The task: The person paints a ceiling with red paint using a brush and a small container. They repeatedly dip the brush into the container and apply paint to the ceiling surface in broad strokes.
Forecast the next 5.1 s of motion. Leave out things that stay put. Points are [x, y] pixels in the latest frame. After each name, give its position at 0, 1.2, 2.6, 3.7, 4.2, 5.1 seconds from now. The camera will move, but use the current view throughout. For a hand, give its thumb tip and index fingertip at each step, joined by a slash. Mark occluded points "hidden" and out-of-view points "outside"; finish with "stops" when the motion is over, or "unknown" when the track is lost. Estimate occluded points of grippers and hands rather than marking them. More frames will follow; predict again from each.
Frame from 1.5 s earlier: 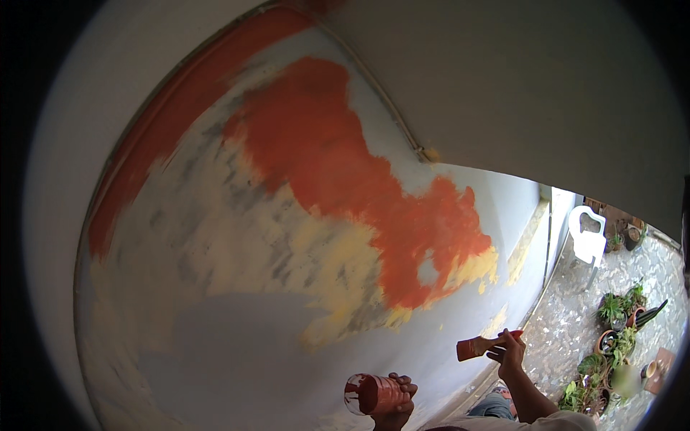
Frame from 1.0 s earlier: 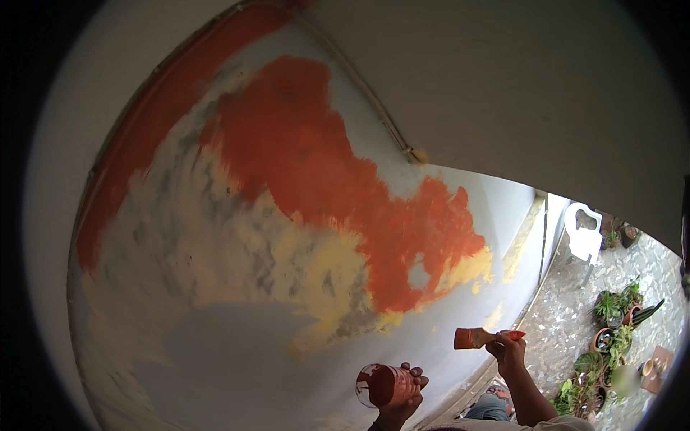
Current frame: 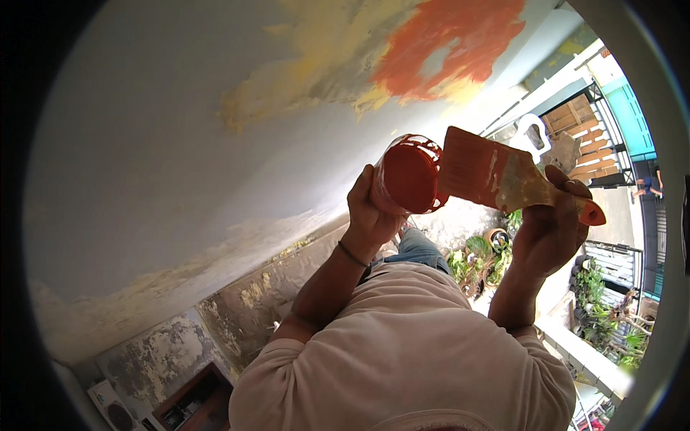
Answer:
small plastic cup of red paint: [410, 176] [410, 185] [407, 179] [386, 174] [385, 170] [387, 167]
wooden paintbrush with red tip: [517, 181] [466, 195] [478, 171] [622, 60] hidden hidden
left hand: [357, 161]/[397, 147] [362, 174]/[391, 155] [358, 171]/[391, 154] [354, 166]/[386, 155] [350, 164]/[382, 152] [348, 161]/[383, 149]
right hand: [571, 203]/[569, 181] [490, 210]/[502, 186] [523, 164]/[511, 159] [640, 128]/[632, 105] unknown

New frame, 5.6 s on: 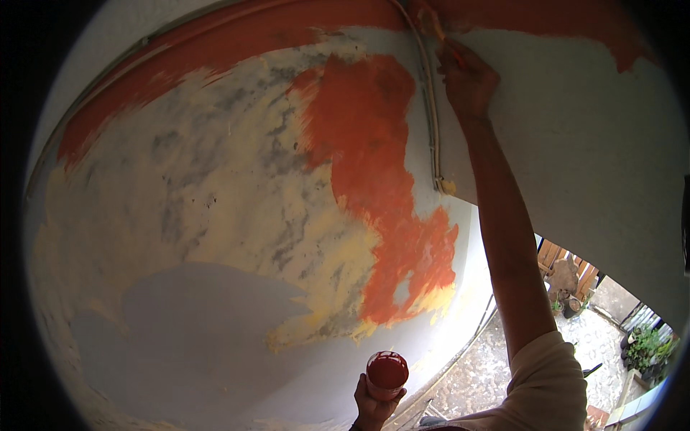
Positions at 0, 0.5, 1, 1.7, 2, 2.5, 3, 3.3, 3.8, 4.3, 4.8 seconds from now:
wooden paintbrush with red tip: [437, 32] [452, 28] [444, 25] [444, 28] [429, 23] [454, 23] [453, 24] [460, 14] [434, 2] outside [426, 7]
right hand: [444, 50]/[446, 40] [464, 51]/[462, 36] [462, 44]/[454, 27] [463, 37]/[456, 24] [450, 42]/[442, 22] [464, 37]/[467, 18] [475, 39]/[481, 32] [486, 15]/[484, 9] outside outside outside

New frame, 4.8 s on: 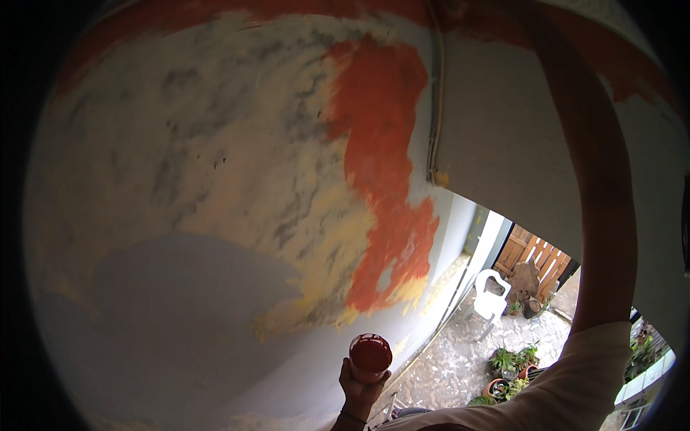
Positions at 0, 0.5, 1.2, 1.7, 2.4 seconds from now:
right hand: outside outside outside/[468, 0] [450, 14]/[460, 24] [472, 16]/[479, 12]

